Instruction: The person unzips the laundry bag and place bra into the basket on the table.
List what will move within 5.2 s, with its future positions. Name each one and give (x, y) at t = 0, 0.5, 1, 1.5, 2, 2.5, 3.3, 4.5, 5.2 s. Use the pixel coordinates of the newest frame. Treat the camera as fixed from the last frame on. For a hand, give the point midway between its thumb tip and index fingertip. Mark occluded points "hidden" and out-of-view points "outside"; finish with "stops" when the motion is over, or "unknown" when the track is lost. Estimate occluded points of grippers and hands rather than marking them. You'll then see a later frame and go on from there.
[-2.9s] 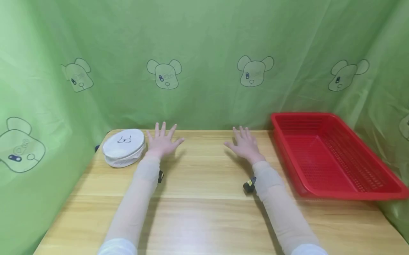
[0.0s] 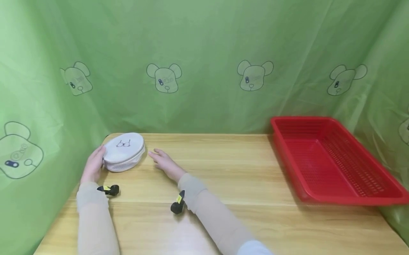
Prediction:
round white mesh laundry bag: (124, 152) (127, 152) (134, 153) (142, 153) (149, 154) (159, 155) (177, 156) (206, 160) (215, 162)
left hand: (116, 145) (120, 149) (128, 150) (136, 150) (143, 150) (153, 150) (171, 150) (199, 157) (208, 165)
right hand: (163, 150) (161, 151) (164, 152) (169, 154) (175, 157) (184, 160) (204, 161) (235, 162) (242, 157)

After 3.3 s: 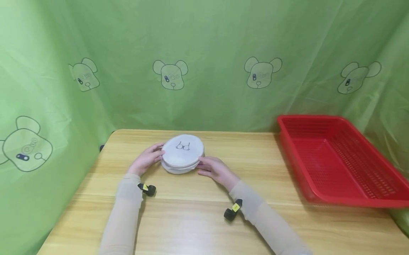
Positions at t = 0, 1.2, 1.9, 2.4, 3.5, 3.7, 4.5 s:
round white mesh laundry bag: (182, 153) (211, 158) (220, 160) stops
left hand: (176, 148) (204, 155) (213, 163) (215, 165) (212, 143) (215, 143) (217, 144)
right hand: (209, 158) (240, 160) (248, 156) (251, 155) stops

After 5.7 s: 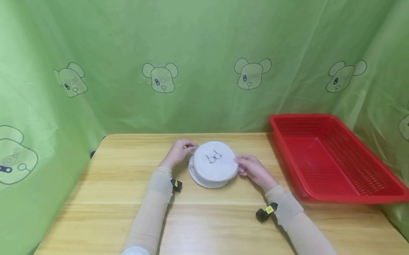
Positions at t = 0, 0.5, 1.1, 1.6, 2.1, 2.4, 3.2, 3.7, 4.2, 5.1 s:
left hand: (207, 147) (205, 148) (205, 149) (205, 149) (204, 151) (204, 151) (204, 154) (204, 155) (203, 157) (203, 159)

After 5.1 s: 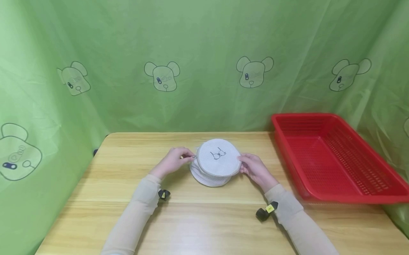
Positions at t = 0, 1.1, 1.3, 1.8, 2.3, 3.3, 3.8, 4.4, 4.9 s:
left hand: (205, 158) (205, 161) (205, 162) (206, 164) (205, 163) (203, 158) (202, 154) (202, 148) (204, 144)
right hand: (246, 157) (246, 157) (247, 157) (246, 157) (247, 157) (249, 152) (247, 151) (246, 148) (243, 146)

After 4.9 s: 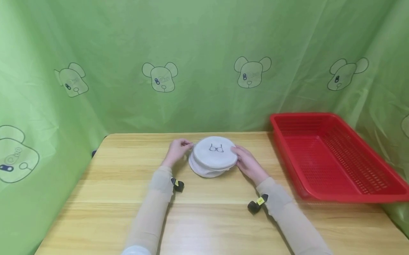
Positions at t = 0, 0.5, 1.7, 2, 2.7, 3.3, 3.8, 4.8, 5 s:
left hand: (203, 145) (204, 144) (201, 146) (202, 146) (202, 149) (202, 151) (201, 152) (201, 155) (201, 156)

